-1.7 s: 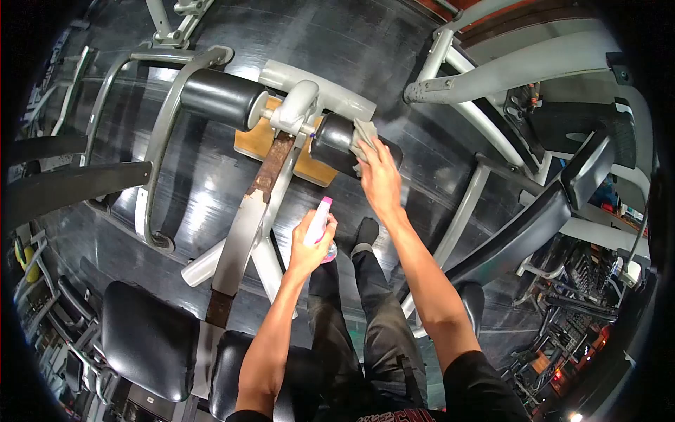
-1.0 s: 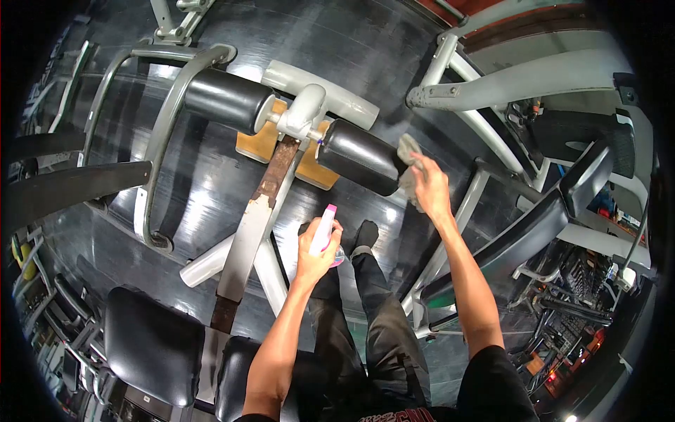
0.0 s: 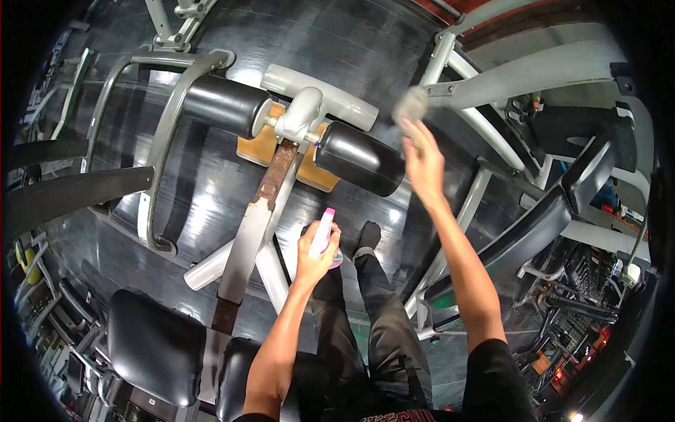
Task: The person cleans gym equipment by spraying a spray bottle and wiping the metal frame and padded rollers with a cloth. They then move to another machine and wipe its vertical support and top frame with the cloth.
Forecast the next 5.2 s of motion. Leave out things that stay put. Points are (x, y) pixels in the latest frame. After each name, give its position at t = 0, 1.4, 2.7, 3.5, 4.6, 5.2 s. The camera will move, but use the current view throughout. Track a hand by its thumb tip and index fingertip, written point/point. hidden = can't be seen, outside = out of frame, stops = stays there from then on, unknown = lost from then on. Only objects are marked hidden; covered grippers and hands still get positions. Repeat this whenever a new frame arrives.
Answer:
gray-beige cleaning cloth: (410, 107) (386, 160) (369, 155) (429, 182) (418, 171) (361, 156)
right hand: (405, 137)/(405, 118) (385, 184)/(381, 163) (373, 171)/(359, 153) (433, 183)/(434, 166) (422, 170)/(423, 154) (377, 178)/(360, 158)

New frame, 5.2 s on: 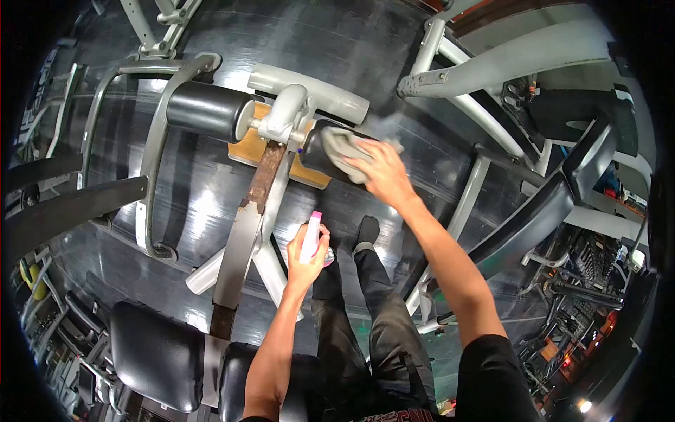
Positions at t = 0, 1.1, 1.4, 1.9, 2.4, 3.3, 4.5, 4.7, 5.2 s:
gray-beige cleaning cloth: (348, 152) (351, 146) (326, 150) (329, 143) (381, 166) (402, 159) (409, 124) (304, 130) (378, 152)
right hand: (367, 174)/(346, 155) (344, 170)/(335, 144) (342, 174)/(321, 157) (337, 170)/(319, 145) (387, 195)/(373, 179) (392, 183)/(393, 159) (398, 144)/(402, 123) (308, 149)/(291, 133) (386, 178)/(373, 158)

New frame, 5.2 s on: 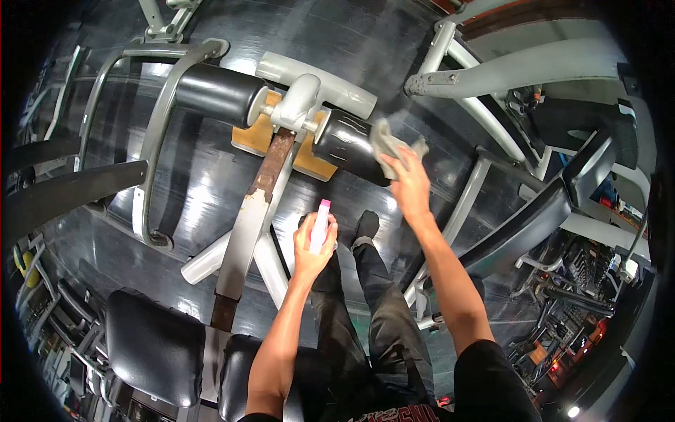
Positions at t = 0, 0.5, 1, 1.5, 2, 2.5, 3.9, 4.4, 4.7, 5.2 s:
gray-beige cleaning cloth: (391, 147) (395, 130) (374, 145) (381, 154) (373, 114) (395, 149) (369, 146) (354, 114) (334, 135) (431, 136)
right hand: (398, 173)/(387, 152) (397, 127)/(399, 122) (356, 168)/(350, 142) (384, 178)/(368, 168) (373, 145)/(365, 124) (407, 175)/(391, 157) (372, 152)/(370, 129) (354, 135)/(354, 102) (355, 155)/(336, 136) (432, 140)/(442, 128)

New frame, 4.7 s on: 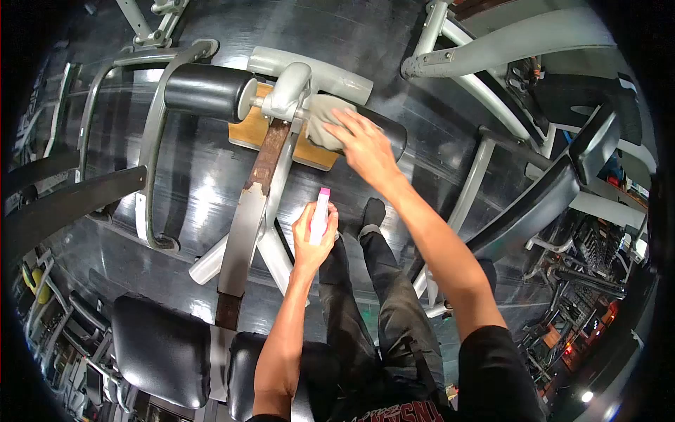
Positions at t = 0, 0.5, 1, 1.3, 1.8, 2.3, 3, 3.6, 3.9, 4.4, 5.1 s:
white spray bottle with pink nozzle: (320, 216) (328, 217) (325, 215) (329, 216) (330, 215) (329, 216) (330, 220) (329, 220) (326, 218) (338, 223) (343, 225)
gray-beige cleaning cloth: (327, 120) (428, 114) (330, 124) (391, 143) (376, 104) (368, 126) (377, 142) (315, 110) (399, 142) (310, 106) (429, 166)
left hand: (334, 210)/(333, 207) (341, 210)/(338, 205) (341, 210)/(337, 205) (342, 211)/(338, 205) (345, 210)/(339, 205) (343, 212)/(341, 207) (344, 213)/(341, 209) (343, 214)/(340, 208) (339, 211)/(336, 207) (351, 220)/(348, 214) (352, 220)/(348, 215)
right hand: (350, 140)/(329, 122) (429, 119)/(439, 105) (353, 146)/(331, 134) (413, 163)/(391, 150) (382, 108)/(387, 96) (375, 153)/(364, 126) (396, 162)/(375, 151) (323, 129)/(308, 120) (418, 161)/(408, 142) (332, 128)/(317, 111) (434, 168)/(430, 157)

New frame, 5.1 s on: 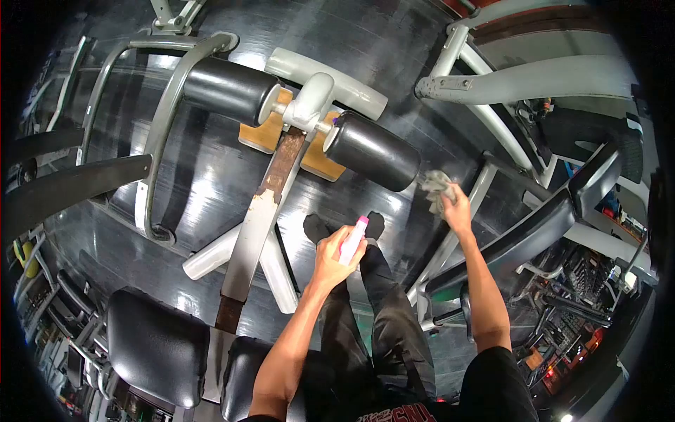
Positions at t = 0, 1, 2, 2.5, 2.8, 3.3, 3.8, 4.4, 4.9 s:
white spray bottle with pink nozzle: (353, 242) (351, 238) (347, 240) (341, 236) (342, 237) (339, 236) (324, 233) (333, 231) (317, 230)
gray-beige cleaning cloth: (437, 190) (435, 163) (355, 124) (406, 167) (451, 149) (388, 150) (420, 113) (431, 161) (399, 107)
left hand: (362, 238)/(359, 233) (362, 237)/(359, 230) (361, 239)/(358, 234) (356, 232)/(353, 228) (356, 232)/(353, 227) (352, 233)/(352, 229) (336, 219)/(331, 204) (345, 225)/(342, 220) (337, 222)/(330, 217)
right hand: (441, 192)/(439, 181) (438, 152)/(436, 149) (347, 146)/(351, 119) (419, 190)/(406, 166) (442, 153)/(451, 138) (396, 177)/(385, 146) (415, 133)/(422, 107) (438, 162)/(432, 146) (398, 115)/(406, 97)

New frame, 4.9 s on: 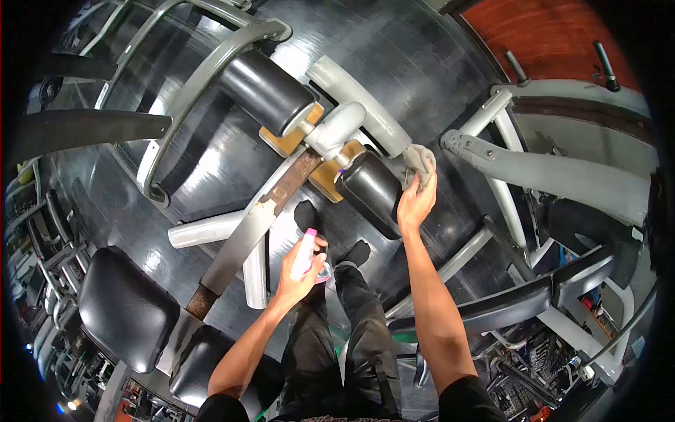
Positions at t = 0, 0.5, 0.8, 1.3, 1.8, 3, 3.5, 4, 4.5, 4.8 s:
white spray bottle with pink nozzle: (306, 256) (308, 191) (321, 182) (313, 192) (278, 253) (260, 231) (256, 230) (261, 232) stops
gray-beige cleaning cloth: (419, 165) (415, 162) (416, 161) (374, 128) (329, 117) (315, 177) (317, 158) (311, 163) (314, 154) (306, 168)
left hand: (325, 255)/(321, 249) (323, 189)/(318, 186) (330, 184)/(324, 177) (324, 191)/(324, 181) (292, 247)/(292, 238) (278, 222)/(279, 212) (273, 221)/(272, 209) (278, 226)/(278, 215) stops
right hand: (416, 171)/(429, 157) (417, 169)/(426, 156) (416, 167)/(425, 155) (373, 139)/(378, 117) (325, 148)/(319, 117) (321, 175)/(308, 172) (333, 158)/(324, 141) (321, 169)/(314, 159) (324, 163)/(315, 147) (322, 177)/(313, 162)

